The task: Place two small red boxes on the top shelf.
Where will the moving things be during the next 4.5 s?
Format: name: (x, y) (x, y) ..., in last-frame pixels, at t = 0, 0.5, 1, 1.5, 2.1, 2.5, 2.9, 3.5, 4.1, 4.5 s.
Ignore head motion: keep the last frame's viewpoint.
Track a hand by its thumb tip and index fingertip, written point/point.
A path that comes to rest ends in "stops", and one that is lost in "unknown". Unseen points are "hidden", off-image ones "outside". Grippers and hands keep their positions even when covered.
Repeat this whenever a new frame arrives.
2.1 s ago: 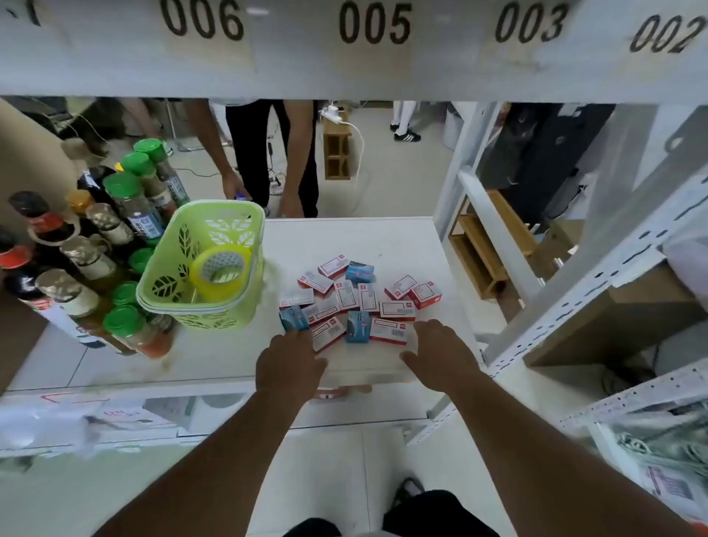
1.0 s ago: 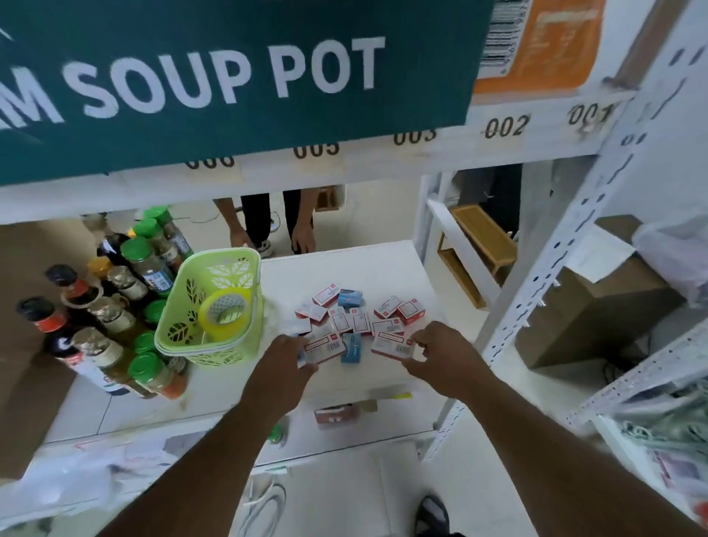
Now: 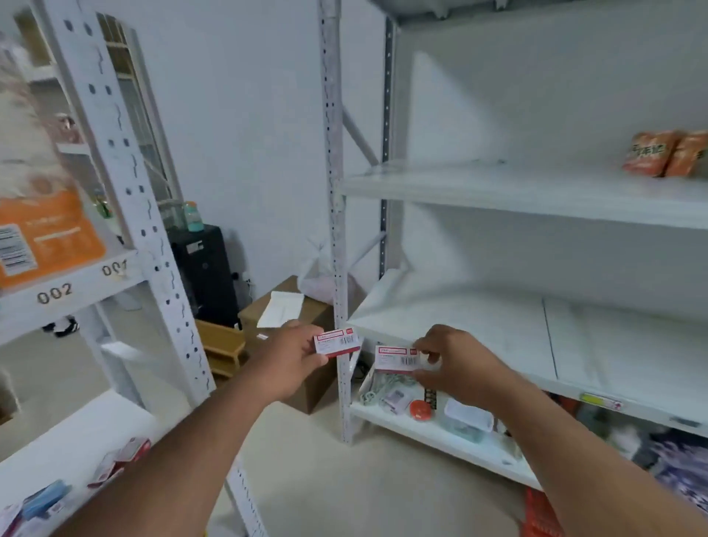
small red and white box: (336, 342) (434, 243) (424, 178) (428, 159) (441, 159) (444, 163) stops
small red and white box: (396, 359) (486, 262) (457, 192) (459, 165) (472, 160) (468, 164) stops
left hand: (328, 355)/(334, 332) (423, 253)/(424, 239) (412, 185)/(414, 174) (418, 164)/(420, 154) (433, 162)/(434, 156) (437, 164)/(437, 158) (438, 166)/(439, 163) (435, 166)/(440, 164) (438, 164)/(438, 153) (437, 161)/(436, 150)
right hand: (411, 373)/(412, 356) (503, 270)/(499, 256) (467, 196)/(470, 189) (465, 168)/(467, 161) (478, 162)/(480, 160) (475, 165)/(475, 163) (472, 169)/(474, 170) (472, 169)/(473, 168) (475, 167)/(485, 162) (467, 162)/(477, 158)

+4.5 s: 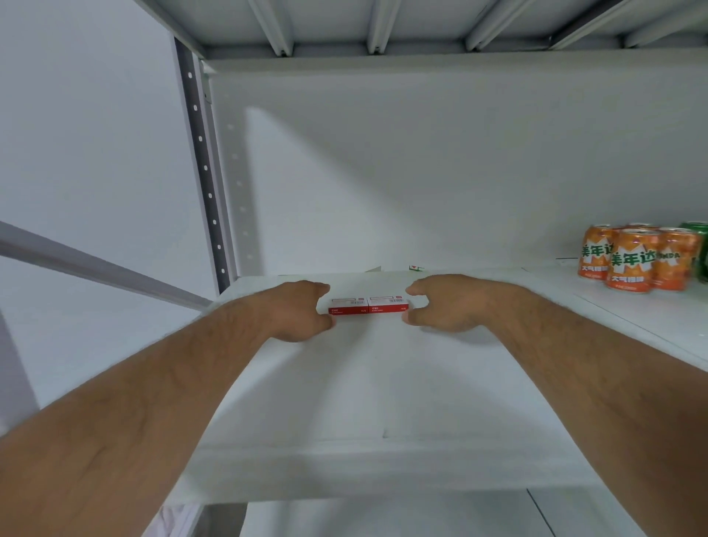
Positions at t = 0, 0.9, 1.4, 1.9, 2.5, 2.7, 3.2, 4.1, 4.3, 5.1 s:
left hand: (338, 314)/(327, 281) outside/(274, 492) unknown
right hand: (403, 313)/(410, 291) outside/(396, 428) unknown

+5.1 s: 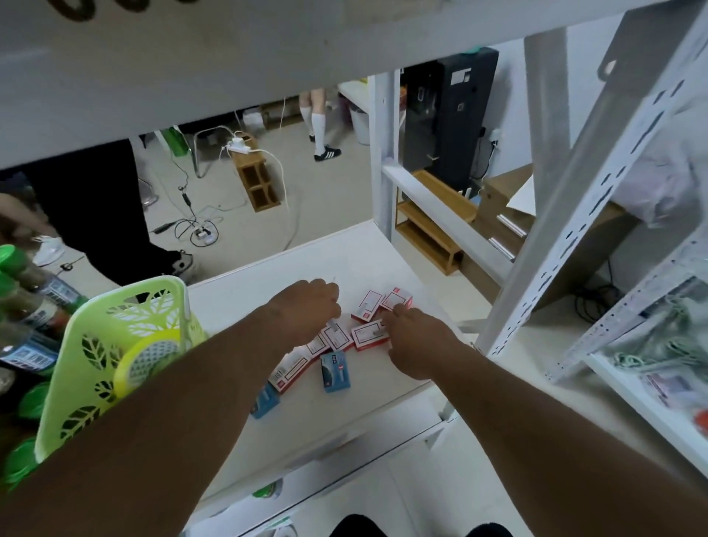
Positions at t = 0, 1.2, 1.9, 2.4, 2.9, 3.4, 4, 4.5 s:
small red and white box: (336, 335) (335, 327) (379, 340) outside hidden hidden hidden outside
small red and white box: (370, 333) (375, 337) (470, 364) outside hidden hidden hidden hidden
left hand: (309, 323)/(336, 311) (321, 331)/(329, 308) (358, 357)/(358, 332) outside unknown
right hand: (391, 345)/(382, 316) (390, 343)/(391, 332) (489, 385)/(489, 354) outside unknown

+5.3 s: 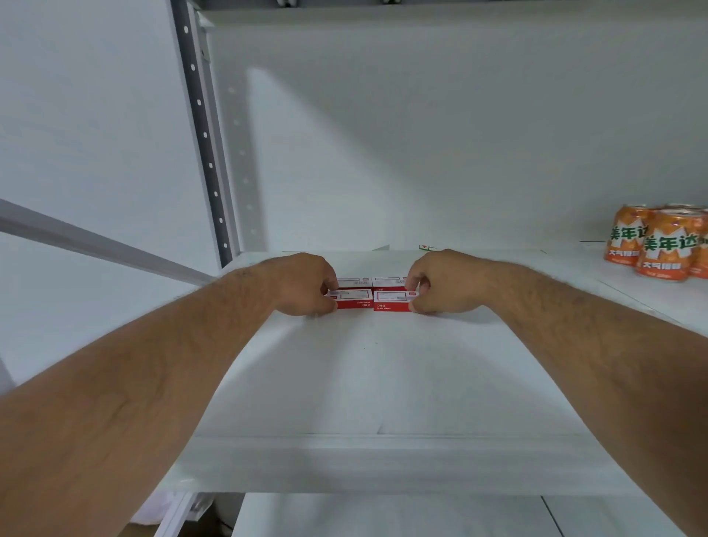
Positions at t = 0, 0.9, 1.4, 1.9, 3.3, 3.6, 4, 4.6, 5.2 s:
small red and white box: (352, 298) (356, 294) (355, 293) (356, 292) hidden (362, 310) stops
small red and white box: (394, 300) (392, 295) (391, 294) (389, 292) hidden (410, 308) stops
left hand: (336, 301)/(334, 293) (343, 297)/(339, 291) (345, 298)/(339, 275) (347, 296)/(332, 301) (326, 400)/(286, 325) outside/(203, 497) unknown
right hand: (411, 304)/(409, 293) (410, 295)/(416, 289) (408, 294)/(411, 282) (404, 294)/(412, 295) (361, 392)/(354, 317) outside/(328, 440) unknown

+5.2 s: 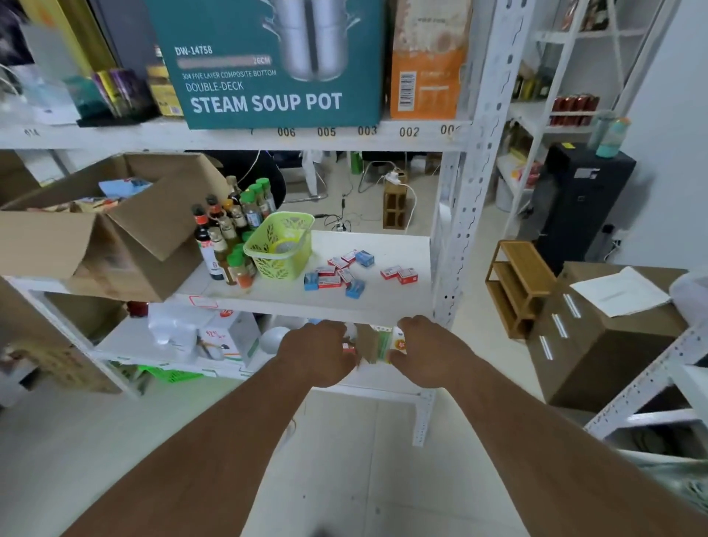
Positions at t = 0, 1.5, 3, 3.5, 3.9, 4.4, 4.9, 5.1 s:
small red and white box: (330, 281) (330, 281) (329, 264) (352, 267) (407, 288) (656, 327) outside outside
small red and white box: (346, 276) (346, 276) (359, 258) (384, 272) (450, 311) outside hidden hidden
left hand: (356, 348)/(351, 327) (312, 279)/(308, 267) (320, 264)/(321, 257) (340, 266)/(349, 255) (395, 286)/(398, 281) (624, 326)/(629, 319) outside outside
right hand: (387, 349)/(396, 334) (336, 275)/(353, 271) (361, 264)/(370, 258) (384, 281)/(395, 279) (446, 331)/(460, 331) outside unknown

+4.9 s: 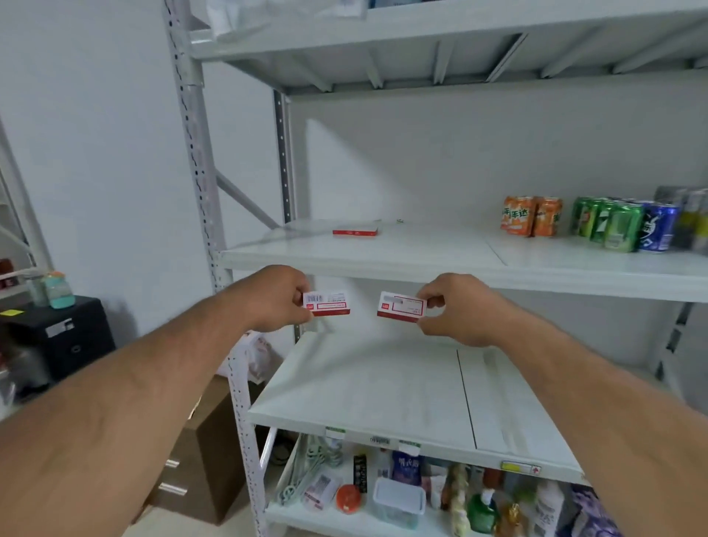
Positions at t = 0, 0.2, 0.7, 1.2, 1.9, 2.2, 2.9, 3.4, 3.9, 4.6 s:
small red and white box: (326, 303) (333, 278) (319, 243) (332, 235) (338, 232) stops
small red and white box: (402, 307) (392, 279) (362, 239) (365, 232) (361, 233) (359, 233) (360, 233) (360, 233) (360, 233) (353, 230)
left hand: (310, 317)/(310, 306) (319, 289)/(321, 278) (308, 249)/(311, 244) (323, 239)/(325, 236) (329, 235)/(330, 235) (331, 235)/(332, 235) (335, 234)/(334, 234) (340, 233)/(329, 236) (341, 233)/(329, 234) (334, 227)/(331, 215)
right hand: (420, 322)/(412, 309) (409, 290)/(404, 278) (373, 247)/(375, 242) (374, 237)/(373, 234) (371, 237)/(369, 237) (370, 237)/(370, 237) (365, 235)/(371, 234) (366, 234)/(371, 233) (366, 234)/(370, 232) (352, 227)/(363, 228)

